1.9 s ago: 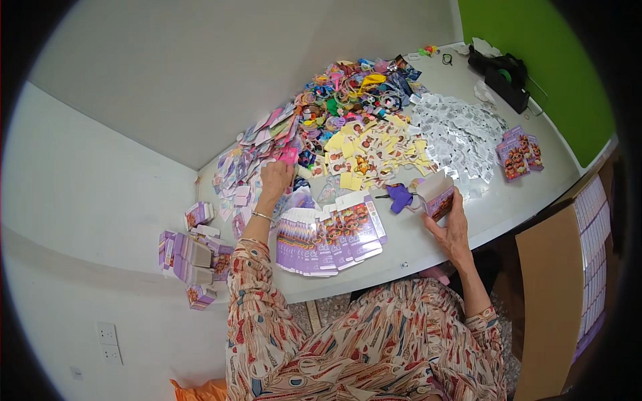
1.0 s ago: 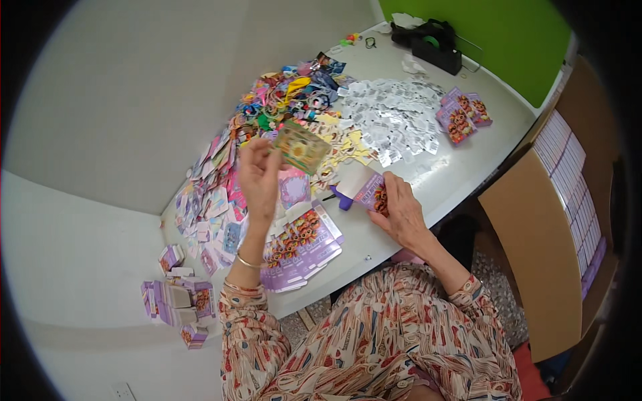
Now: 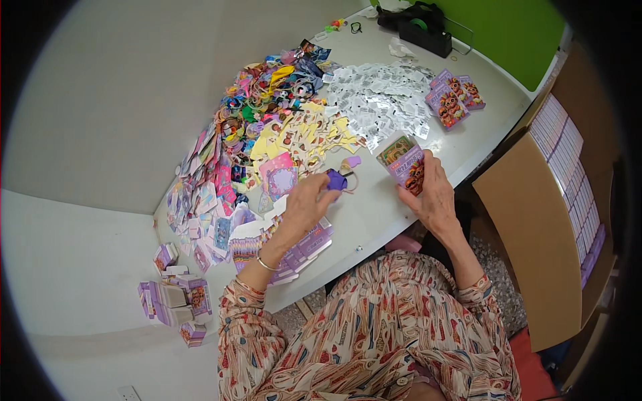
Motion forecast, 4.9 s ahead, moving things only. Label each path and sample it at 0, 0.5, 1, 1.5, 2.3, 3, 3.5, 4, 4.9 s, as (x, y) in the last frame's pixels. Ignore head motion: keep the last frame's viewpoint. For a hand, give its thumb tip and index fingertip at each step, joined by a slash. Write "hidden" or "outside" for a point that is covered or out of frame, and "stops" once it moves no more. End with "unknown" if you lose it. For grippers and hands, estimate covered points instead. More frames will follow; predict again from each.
purple cartoon box: (408, 169) (400, 176) (377, 184) (385, 192) (393, 182) (385, 188) (389, 186) (387, 189) (389, 191)
green picture card: (395, 152) (385, 160) hidden hidden (379, 165) (370, 174) (382, 166) hidden hidden
purple trinket: (336, 180) (324, 174) (369, 166) (372, 168) (378, 170) hidden hidden hidden hidden
left hand: (333, 190)/(329, 180) (319, 178)/(321, 170) (360, 173)/(361, 165) (367, 177)/(369, 170) (317, 190)/(320, 185) (346, 177)/(355, 173) (368, 172)/(373, 158) (374, 178)/(376, 169) (369, 176)/(371, 170)
right hand: (401, 189)/(423, 150) (398, 195)/(417, 155) (385, 209)/(396, 166) (384, 214)/(397, 171) (392, 203)/(410, 163) (384, 211)/(399, 169) (384, 208)/(403, 167) (379, 209)/(402, 167) (382, 209)/(406, 163)

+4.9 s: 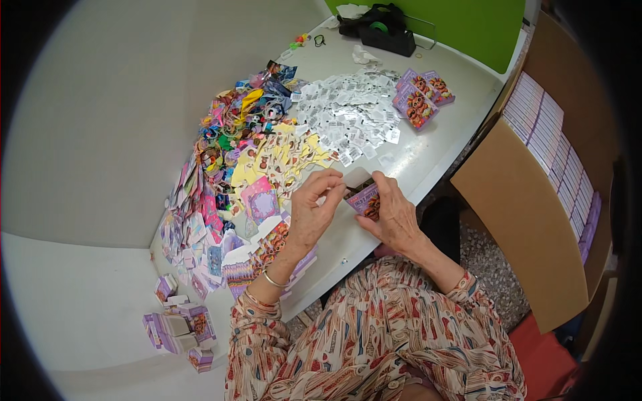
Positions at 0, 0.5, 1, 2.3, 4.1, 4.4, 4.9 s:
purple cartoon box: (365, 202) (369, 205) (372, 207) (381, 209) (369, 211) (375, 219) (374, 206)
left hand: (342, 190)/(344, 183) (348, 193)/(349, 184) (352, 204)/(351, 191) (372, 224)/(377, 198) (357, 198)/(360, 191) (365, 210)/(370, 195) (355, 213)/(357, 204)
right hand: (362, 220)/(377, 171) (360, 222)/(379, 175) (364, 220)/(379, 180) (370, 233)/(385, 190) (363, 229)/(375, 181) (359, 230)/(368, 185) (362, 221)/(375, 181)

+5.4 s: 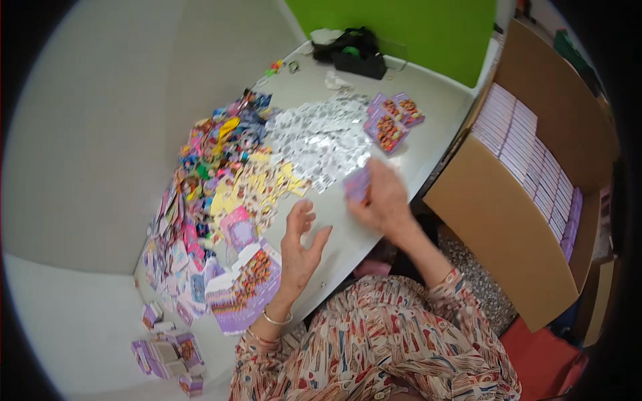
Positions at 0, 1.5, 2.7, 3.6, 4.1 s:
purple cartoon box: (358, 185) (382, 145) stops
purple cartoon box: (263, 272) (283, 256) (334, 263) (337, 258) (344, 261)
left hand: (324, 226)/(312, 209) (275, 245)/(271, 237) (318, 274)/(314, 231) (322, 264)/(313, 231) (315, 246)/(317, 235)
right hand: (353, 197)/(369, 158) (292, 275)/(295, 227) (328, 280)/(322, 251) (329, 275)/(330, 250) (339, 278)/(333, 252)

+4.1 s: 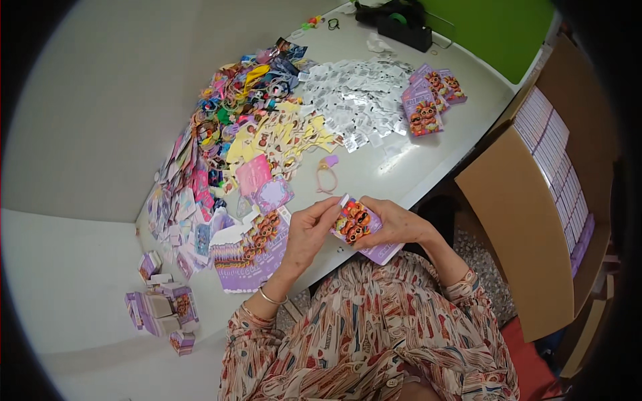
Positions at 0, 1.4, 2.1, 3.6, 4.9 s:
purple cartoon box: (365, 230) (327, 157) stops
purple cartoon box: (270, 238) (270, 238) (275, 238) (332, 239) (345, 236)
left hand: (338, 209)/(341, 198) (291, 249)/(263, 219) (275, 223)/(259, 207) (316, 243)/(313, 198) (315, 226)/(319, 210)
right hand: (358, 247)/(355, 219) (340, 220)/(345, 191) (289, 254)/(292, 221) (332, 255)/(321, 232) (338, 253)/(335, 233)

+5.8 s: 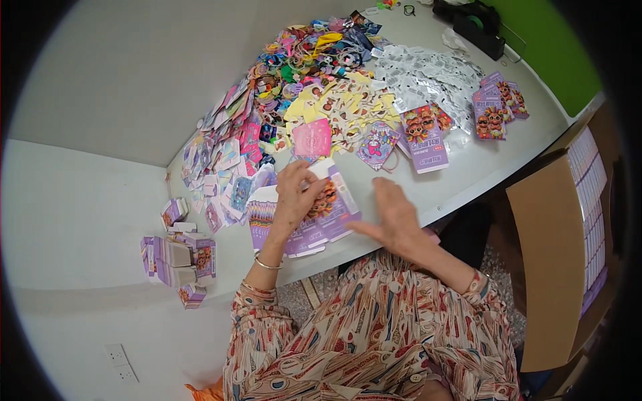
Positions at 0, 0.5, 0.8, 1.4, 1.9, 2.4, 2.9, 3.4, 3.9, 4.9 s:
purple cartoon box: (329, 202) (374, 193) (382, 209) (392, 216) (397, 212) (395, 217) (393, 219) (401, 224) (425, 124) (415, 127)
purple cartoon box: hidden (309, 206) (309, 206) (309, 206) (309, 206) (309, 206) (309, 206) (309, 206) (315, 214) (378, 205)
left hand: (325, 188)/(314, 185) (358, 187)/(353, 170) (360, 200)/(362, 182) (374, 232)/(375, 179) (374, 205)/(373, 178) (368, 200)/(368, 188) (364, 200)/(369, 189) (371, 220)/(367, 188) (314, 201)/(302, 191) (351, 199)/(351, 179)
right hand: (354, 224)/(379, 173) (361, 214)/(381, 173) (369, 221)/(372, 193) (379, 232)/(373, 204) (382, 228)/(378, 198) (380, 233)/(380, 207) (381, 236)/(384, 213) (387, 233)/(389, 209) (395, 178)/(425, 135) (369, 213)/(372, 191)

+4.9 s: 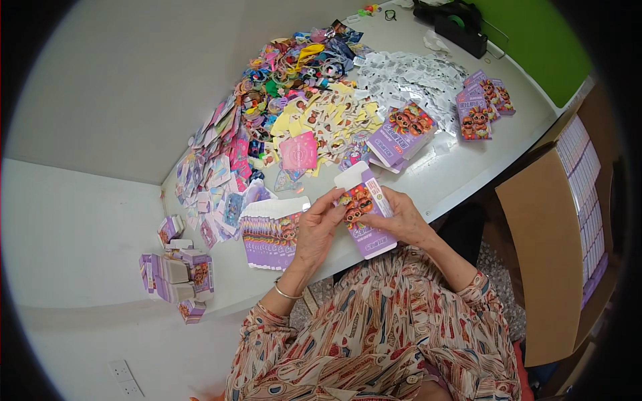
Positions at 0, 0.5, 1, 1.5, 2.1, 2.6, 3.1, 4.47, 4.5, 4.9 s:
purple cartoon box: (366, 215) (358, 207) (375, 226) (374, 235) (392, 230) (390, 226) (388, 230) (397, 200) stops
left hand: (343, 208)/(342, 188) (338, 213)/(322, 187) (341, 211)/(344, 200) (341, 233)/(339, 197) (363, 230)/(369, 197) (363, 208)/(367, 200) (358, 212)/(363, 203) (339, 142)/(334, 135) (337, 141)/(333, 135) (326, 163)/(323, 160)
right hand: (360, 222)/(363, 199) (340, 235)/(365, 185) (352, 241)/(359, 206) (358, 250)/(352, 223) (372, 230)/(378, 213) (374, 219)/(379, 207) (378, 212)/(380, 209) (398, 225)/(417, 182) stops

